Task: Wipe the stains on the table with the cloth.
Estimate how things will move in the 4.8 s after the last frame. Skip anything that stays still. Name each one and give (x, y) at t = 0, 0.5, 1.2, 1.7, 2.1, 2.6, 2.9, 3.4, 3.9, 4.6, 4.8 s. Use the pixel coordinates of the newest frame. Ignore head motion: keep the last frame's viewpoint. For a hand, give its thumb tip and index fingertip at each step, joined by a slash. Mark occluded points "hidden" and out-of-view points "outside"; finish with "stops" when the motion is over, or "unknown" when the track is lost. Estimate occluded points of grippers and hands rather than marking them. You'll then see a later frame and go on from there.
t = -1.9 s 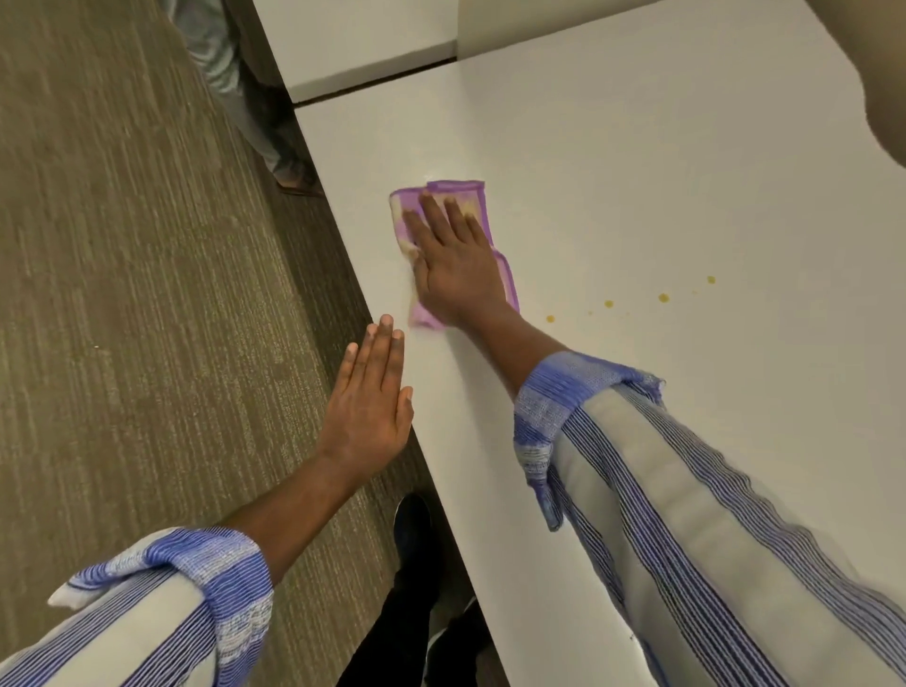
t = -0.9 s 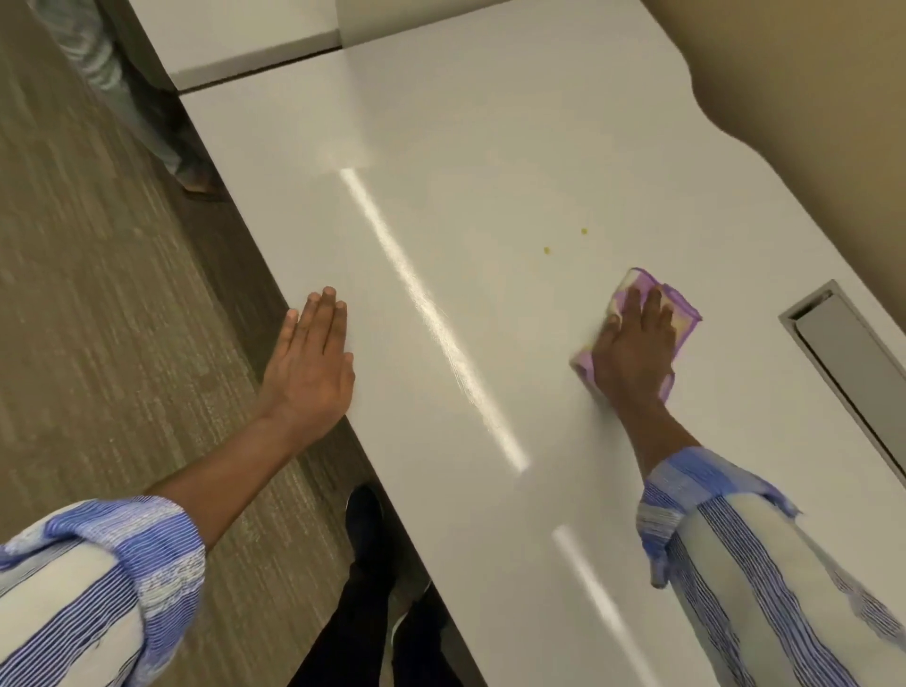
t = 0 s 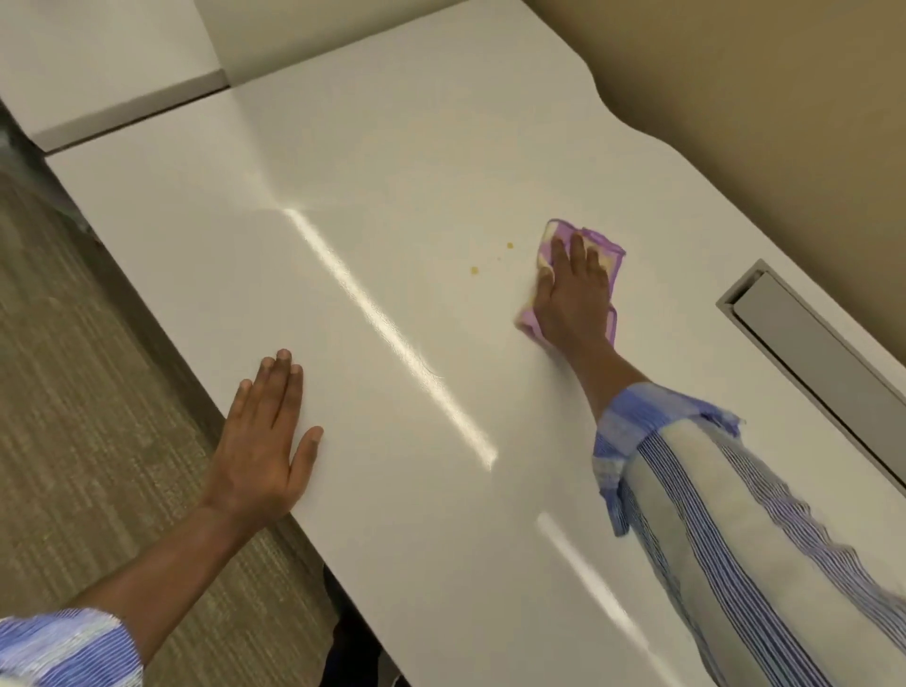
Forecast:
purple and white checkered cloth: (573, 283) (428, 388) (398, 341) (548, 231) (348, 284) (456, 451) (621, 517) outside outside (495, 612) (495, 612)
left hand: (314, 426)/(291, 368) (316, 427)/(294, 370) (317, 424)/(296, 371) (316, 426)/(296, 371) (318, 427)/(296, 372) (315, 429)/(292, 367) (332, 439)/(293, 373) (539, 671)/(523, 569) outside/(553, 664) (491, 663)/(496, 571) (501, 655)/(507, 545)
right hand: (547, 269)/(560, 249) (393, 393)/(381, 352) (372, 351)/(351, 322) (526, 211)/(552, 191) (312, 289)/(303, 255) (418, 437)/(427, 391) (597, 499)/(600, 457) outside/(580, 654) outside (490, 666)/(516, 580) (488, 666)/(519, 575)

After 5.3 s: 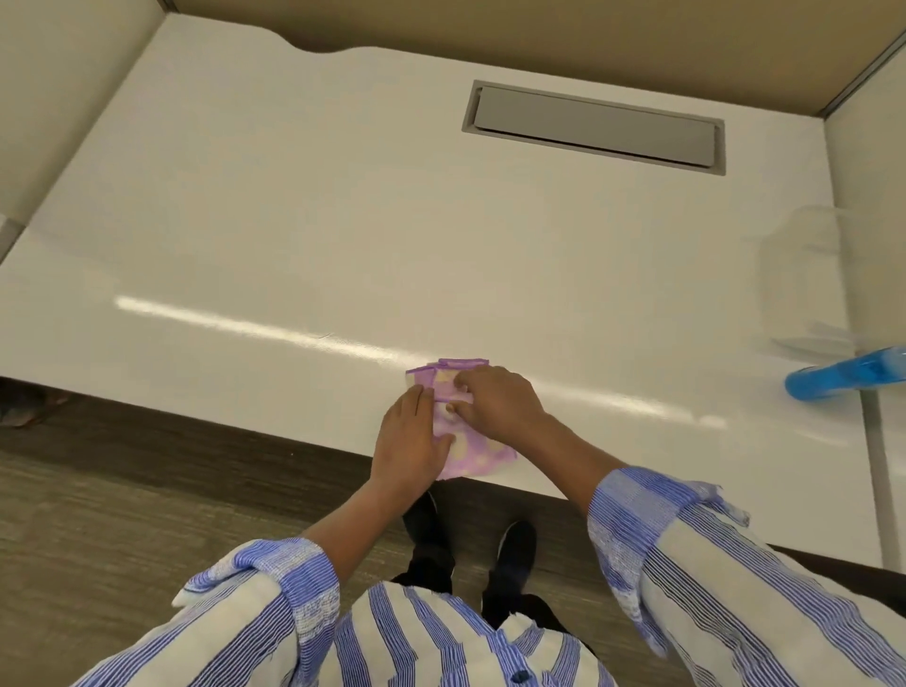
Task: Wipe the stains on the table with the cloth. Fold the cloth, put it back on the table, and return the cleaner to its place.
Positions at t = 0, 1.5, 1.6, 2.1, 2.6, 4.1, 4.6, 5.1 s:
purple and white checkered cloth: (456, 418) (489, 412) (481, 390) (540, 347) (723, 278) outside outside hidden
blue spray cleaner bottle: (864, 373) (864, 373) (864, 373) (864, 373) (864, 373) (864, 373) (878, 362) outside
left hand: (447, 437)/(427, 393) (476, 379)/(478, 388) (460, 355)/(469, 368) (524, 343)/(515, 335) (694, 275)/(679, 267) outside outside outside
right hand: (449, 399)/(459, 390) (523, 382)/(522, 384) (517, 365)/(509, 375) (559, 349)/(562, 346) (734, 321)/(732, 314) unknown

